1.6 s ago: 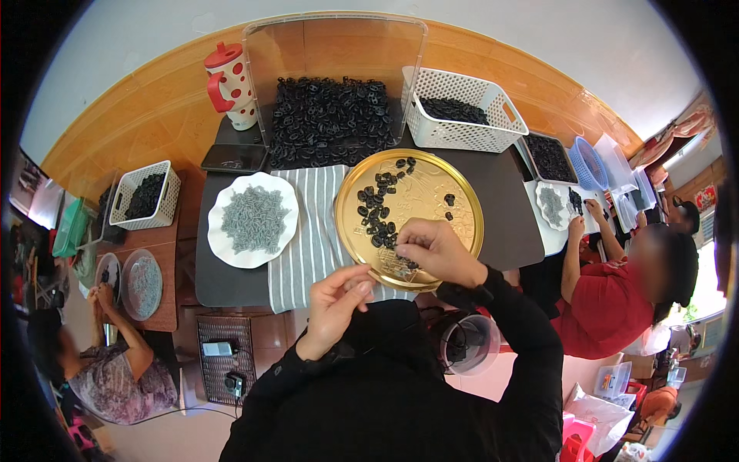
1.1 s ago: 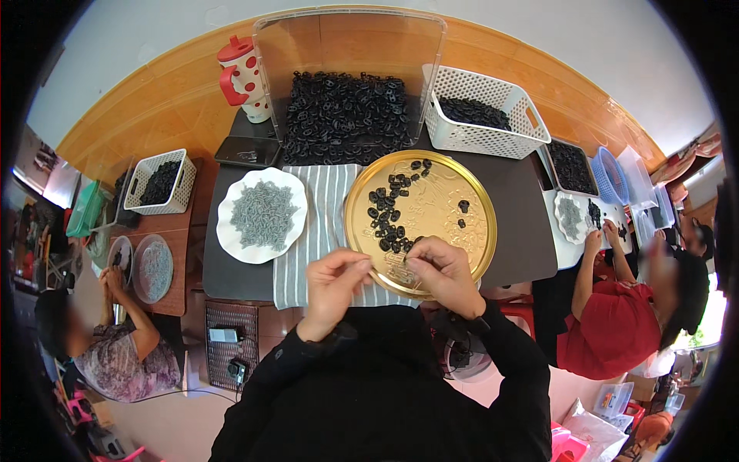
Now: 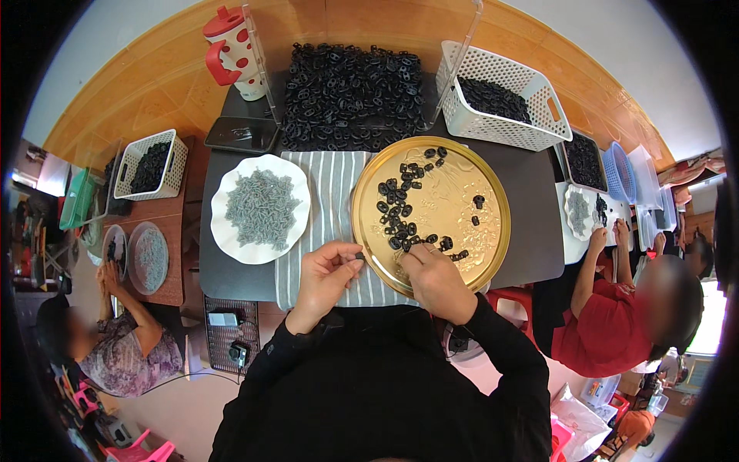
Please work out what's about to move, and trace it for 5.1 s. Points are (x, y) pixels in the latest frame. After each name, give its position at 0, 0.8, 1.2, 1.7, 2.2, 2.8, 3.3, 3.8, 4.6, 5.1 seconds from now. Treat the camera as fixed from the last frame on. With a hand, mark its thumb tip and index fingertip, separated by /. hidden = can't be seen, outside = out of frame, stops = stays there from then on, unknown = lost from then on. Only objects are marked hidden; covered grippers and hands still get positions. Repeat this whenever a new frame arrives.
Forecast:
small black plastic clip base: (359, 255) (374, 265) (371, 269) (347, 265) (355, 269) (373, 273) (382, 279) stops
left hand: (360, 263)/(362, 248) (373, 271)/(378, 257) (369, 271)/(372, 269) (345, 268)/(347, 264) (352, 271)/(356, 269) (366, 272)/(372, 271) (375, 277)/(382, 277) stops
right hand: (414, 275)/(409, 268) (425, 262)/(424, 257) (419, 263)/(416, 259) (385, 259)/(387, 254) (391, 258)/(391, 252) (400, 264)/(399, 264) (391, 274)/(389, 273) (392, 276)/(389, 277) (387, 275)/(391, 282) (397, 277)/(391, 272)

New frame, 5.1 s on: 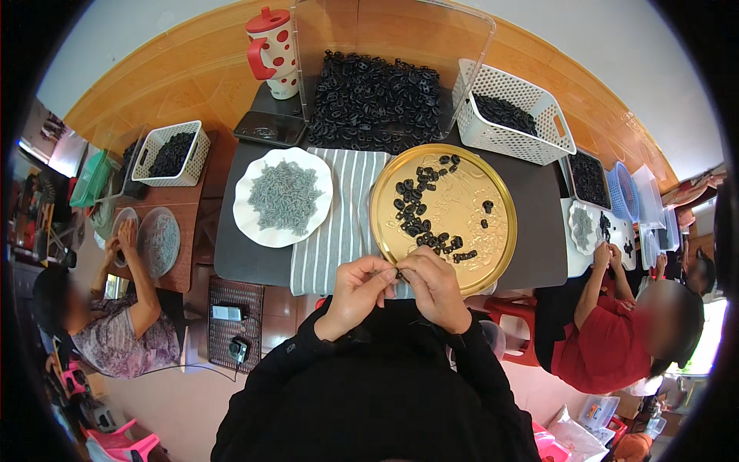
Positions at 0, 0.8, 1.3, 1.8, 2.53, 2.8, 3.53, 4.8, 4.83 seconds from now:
black oval plastic cap: hidden hidden hidden hidden (459, 240) (457, 239) (417, 261) (403, 269) (403, 269)
right hand: (409, 269)/(404, 263) (406, 277)/(408, 270) (402, 276)/(398, 275) (400, 281)/(398, 278) (460, 246)/(462, 237) (460, 245)/(463, 236) (421, 268)/(416, 258) (411, 273)/(405, 264) (411, 273)/(405, 264)

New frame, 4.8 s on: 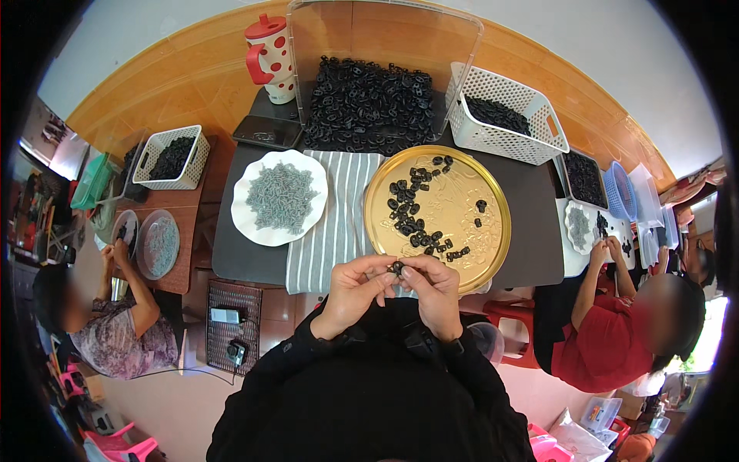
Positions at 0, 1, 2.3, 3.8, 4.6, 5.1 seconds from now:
small black plastic clip base: (393, 270) (395, 276) (520, 104) hidden hidden hidden
black oval plastic cap: (397, 267) (397, 273) (520, 102) hidden hidden hidden
black oval plastic cap: hidden hidden hidden (387, 278) (378, 262) (376, 264)
left hand: (390, 276)/(397, 258) (392, 283)/(396, 263) (386, 281)/(389, 263) (384, 277)/(392, 266) (375, 267)/(379, 258) (372, 266)/(376, 257)
right hand: (405, 271)/(399, 262) (407, 273)/(401, 268) (535, 112)/(526, 106) (447, 268)/(447, 263) (419, 265)/(417, 261) (405, 277)/(403, 269)

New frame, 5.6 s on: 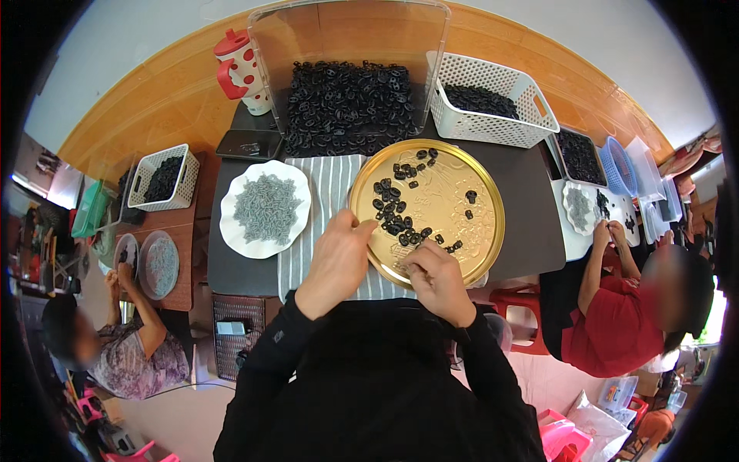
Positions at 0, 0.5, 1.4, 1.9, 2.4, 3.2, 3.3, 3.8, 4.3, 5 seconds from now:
small black plastic clip base: hidden hidden hidden hidden (379, 246) (376, 281) (376, 281) (375, 279) (333, 264) (342, 275)
left hand: (364, 236)/(372, 222) (366, 238)/(371, 231) (356, 230)/(362, 219) (355, 231)/(355, 227) (376, 246)/(378, 239) (371, 282)/(375, 268) (371, 282)/(375, 268) (369, 281)/(372, 269) (333, 270)/(334, 256) (339, 279)/(342, 264)
right hand: (416, 271)/(413, 266) (426, 274)/(423, 270) (424, 279)/(421, 275) (421, 279)/(418, 275) (423, 275)/(420, 273) (385, 279)/(384, 277) (385, 280)/(384, 278) (379, 279)/(381, 287) (380, 285)/(377, 278) (371, 272)/(367, 264)

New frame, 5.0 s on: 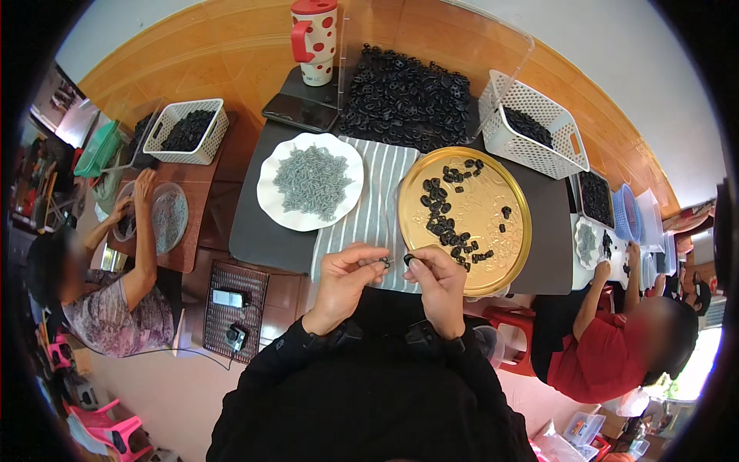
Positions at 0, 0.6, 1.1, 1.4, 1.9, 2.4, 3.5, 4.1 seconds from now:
black oval plastic cap: (409, 260) (411, 266) (406, 270) (408, 270) (408, 275) (407, 281) hidden hidden
small black plastic clip base: (385, 262) (398, 269) (401, 273) (402, 273) (404, 278) (404, 284) hidden hidden
left hand: (381, 266)/(387, 251) (394, 273)/(401, 259) (395, 276)/(402, 262) (397, 277)/(404, 263) (401, 284)/(410, 266) (400, 288)/(409, 271) (393, 273)/(399, 259) (396, 271)/(402, 261)
right hand: (411, 264)/(409, 256) (418, 268)/(417, 259) (413, 273)/(414, 265) (413, 274)/(412, 267) (413, 278)/(412, 272) (415, 282)/(413, 278) (497, 175)/(495, 171) (471, 183)/(465, 176)

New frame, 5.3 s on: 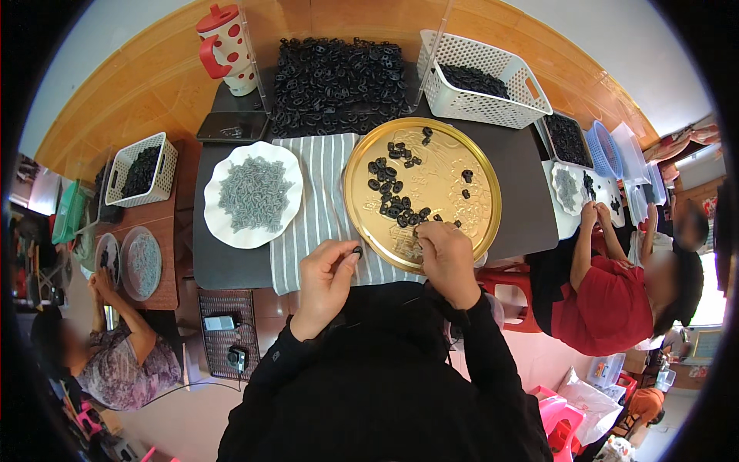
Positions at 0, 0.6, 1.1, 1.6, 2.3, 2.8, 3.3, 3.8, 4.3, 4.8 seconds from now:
left hand: (354, 256)/(357, 246) (349, 255)/(352, 242) (337, 253)/(338, 241) (381, 245)/(390, 225) (392, 239)/(401, 227) (395, 238)/(396, 227) (399, 237)/(402, 233) (390, 249)/(397, 234) (385, 251)/(390, 238) (387, 254)/(390, 242)
right hand: (425, 240)/(421, 235) (423, 254)/(419, 251) (407, 259)/(407, 253) (435, 251)/(434, 249) (437, 253)/(440, 251) (432, 254)/(435, 252) (432, 254)/(432, 253) (410, 246)/(404, 244) (404, 247)/(400, 247) (400, 248)/(400, 250)

